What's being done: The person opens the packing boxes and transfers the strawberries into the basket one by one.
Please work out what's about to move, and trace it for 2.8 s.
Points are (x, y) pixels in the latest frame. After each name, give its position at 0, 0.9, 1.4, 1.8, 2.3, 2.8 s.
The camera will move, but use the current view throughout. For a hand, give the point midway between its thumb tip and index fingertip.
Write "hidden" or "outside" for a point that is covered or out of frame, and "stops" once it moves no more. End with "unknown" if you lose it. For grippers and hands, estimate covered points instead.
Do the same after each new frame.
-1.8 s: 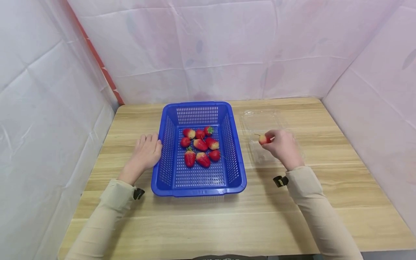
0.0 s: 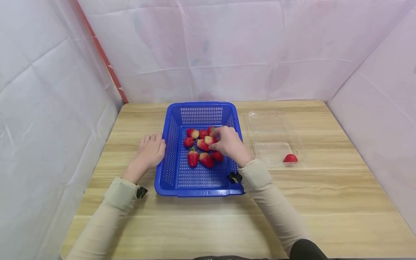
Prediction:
red strawberry with pale yellow top: (211, 141) (193, 167) (191, 173) (193, 175) stops
right hand: (216, 143) (199, 169) (195, 176) (196, 178) (196, 171) (202, 153)

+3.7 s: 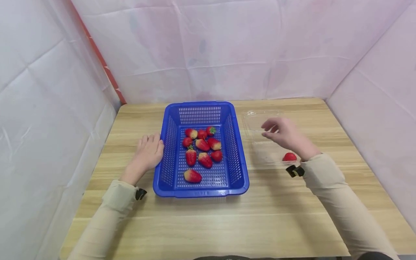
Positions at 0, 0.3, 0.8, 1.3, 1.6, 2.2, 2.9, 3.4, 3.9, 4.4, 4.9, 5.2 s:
all-red strawberry: (289, 157) (289, 157) (289, 157) (281, 154) (279, 154) (279, 147) (280, 133) (274, 120) (249, 121) (221, 136) (210, 147) (207, 161)
right hand: (270, 133) (288, 139) (296, 153) (289, 157) (287, 156) (287, 150) (288, 135) (283, 122) (257, 124) (228, 138) (215, 149) (211, 162)

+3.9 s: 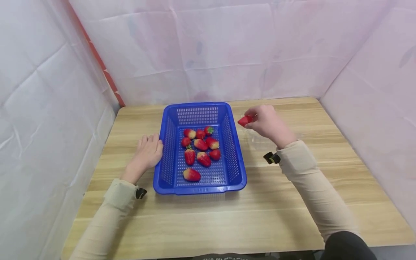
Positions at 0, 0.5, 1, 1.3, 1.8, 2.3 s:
all-red strawberry: (245, 121) (218, 135) (208, 146) (206, 160) (206, 170) (205, 172)
right hand: (252, 123) (225, 137) (213, 148) (209, 160) (212, 170) (209, 173)

